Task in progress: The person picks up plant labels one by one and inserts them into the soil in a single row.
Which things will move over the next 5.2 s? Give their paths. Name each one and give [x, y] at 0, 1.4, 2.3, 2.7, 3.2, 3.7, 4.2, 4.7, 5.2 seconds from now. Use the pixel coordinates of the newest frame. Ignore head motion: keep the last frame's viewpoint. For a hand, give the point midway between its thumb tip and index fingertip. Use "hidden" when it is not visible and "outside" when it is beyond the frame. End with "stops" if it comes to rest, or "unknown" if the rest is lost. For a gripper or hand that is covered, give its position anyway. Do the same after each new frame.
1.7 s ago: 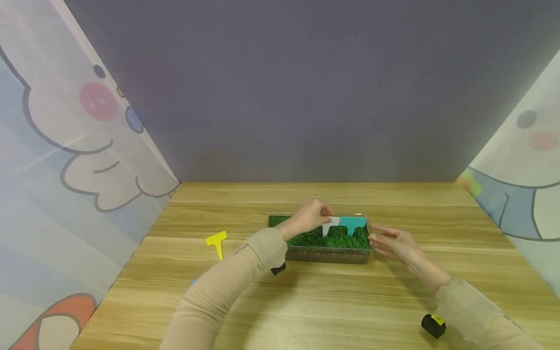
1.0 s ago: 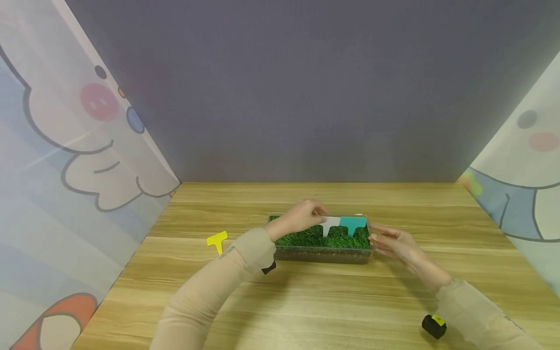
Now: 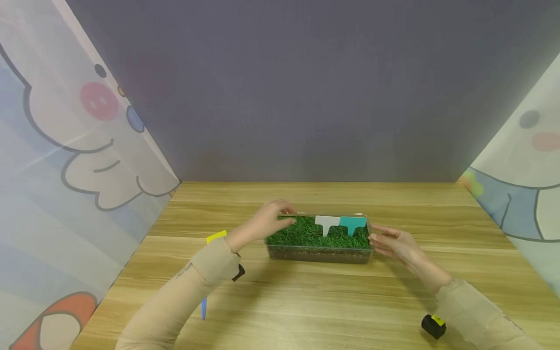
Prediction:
left hand: [296, 220] [229, 234] [214, 239] [214, 240] [216, 241] [215, 242] [215, 245] [215, 245] [215, 238]

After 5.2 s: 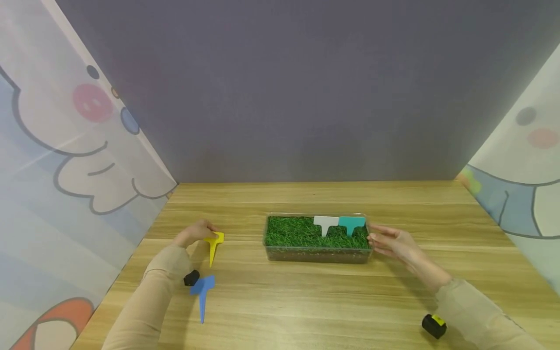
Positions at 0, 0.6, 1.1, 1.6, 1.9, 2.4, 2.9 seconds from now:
yellow plant label: [213, 242] [215, 230] [223, 222] [233, 216] [239, 211] [253, 206] [274, 205]
left hand: [213, 240] [213, 226] [221, 218] [232, 211] [240, 206] [254, 202] [275, 201]

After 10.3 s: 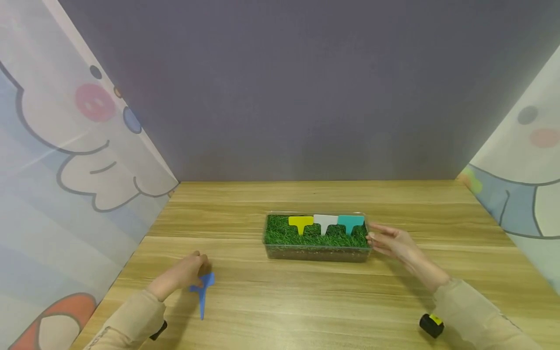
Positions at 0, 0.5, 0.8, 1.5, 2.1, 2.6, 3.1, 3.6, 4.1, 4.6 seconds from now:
blue plant label: [203, 286] [203, 286] [200, 287] [201, 287] [202, 285] [210, 269] [220, 254] [233, 235] [250, 220] [262, 216]
left hand: [199, 285] [199, 288] [201, 290] [200, 292] [203, 281] [212, 265] [221, 250] [235, 232] [252, 217] [263, 212]

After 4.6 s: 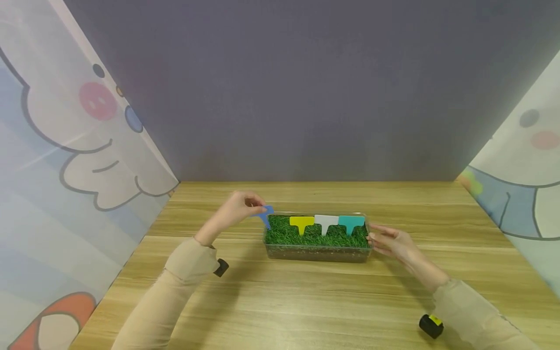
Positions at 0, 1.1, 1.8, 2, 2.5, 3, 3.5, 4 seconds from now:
blue plant label: [264, 215] [275, 218] [277, 222] stops
left hand: [264, 212] [279, 216] [281, 220] stops

